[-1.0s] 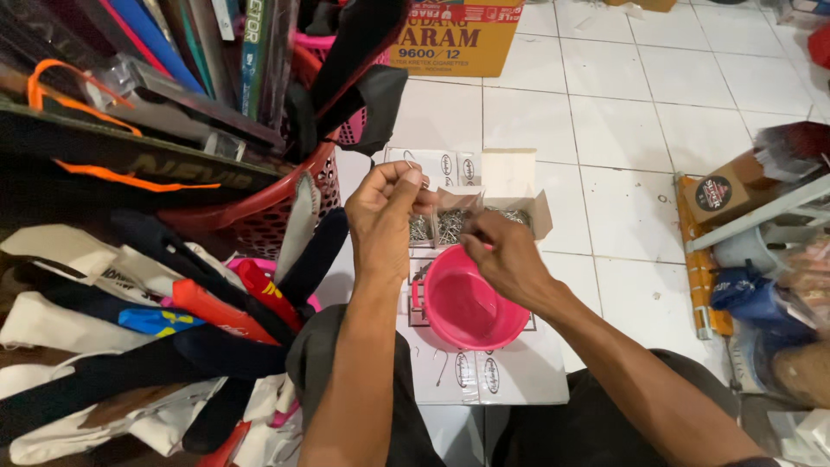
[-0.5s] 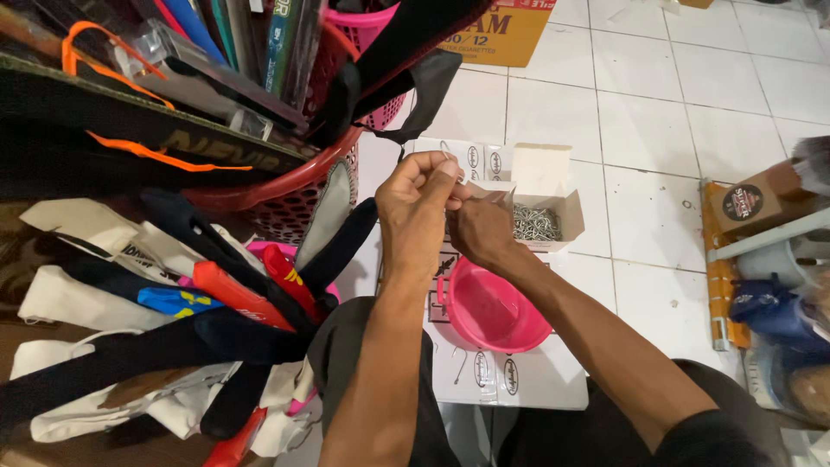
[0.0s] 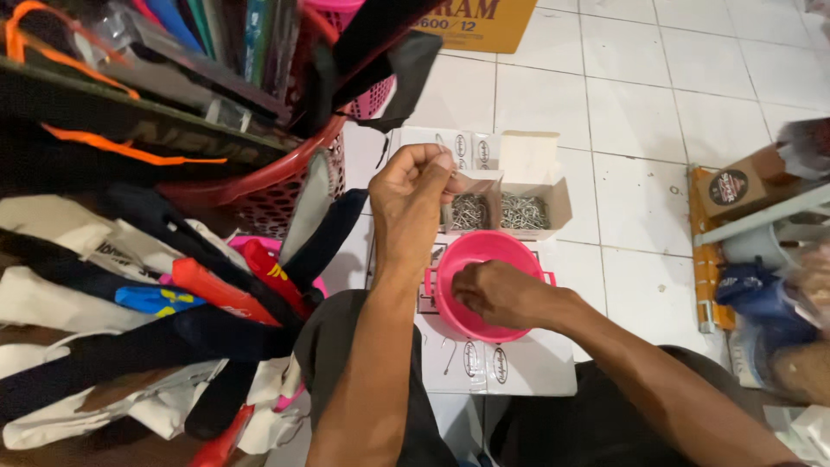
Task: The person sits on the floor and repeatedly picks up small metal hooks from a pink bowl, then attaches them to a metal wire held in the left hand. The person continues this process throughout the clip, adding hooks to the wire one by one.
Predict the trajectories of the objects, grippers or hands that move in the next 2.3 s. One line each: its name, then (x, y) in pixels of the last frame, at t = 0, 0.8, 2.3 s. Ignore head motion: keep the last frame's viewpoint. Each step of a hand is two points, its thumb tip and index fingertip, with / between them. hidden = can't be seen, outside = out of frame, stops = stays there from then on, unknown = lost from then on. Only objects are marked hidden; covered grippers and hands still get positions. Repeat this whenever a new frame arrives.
thin metal wire with hooks: (453, 170) (458, 177) (525, 218)
left hand: (445, 161)/(449, 160) (452, 166)/(456, 168) (523, 207)/(528, 205)
right hand: (466, 298)/(460, 296) (469, 321)/(477, 324) (542, 204)/(544, 194)

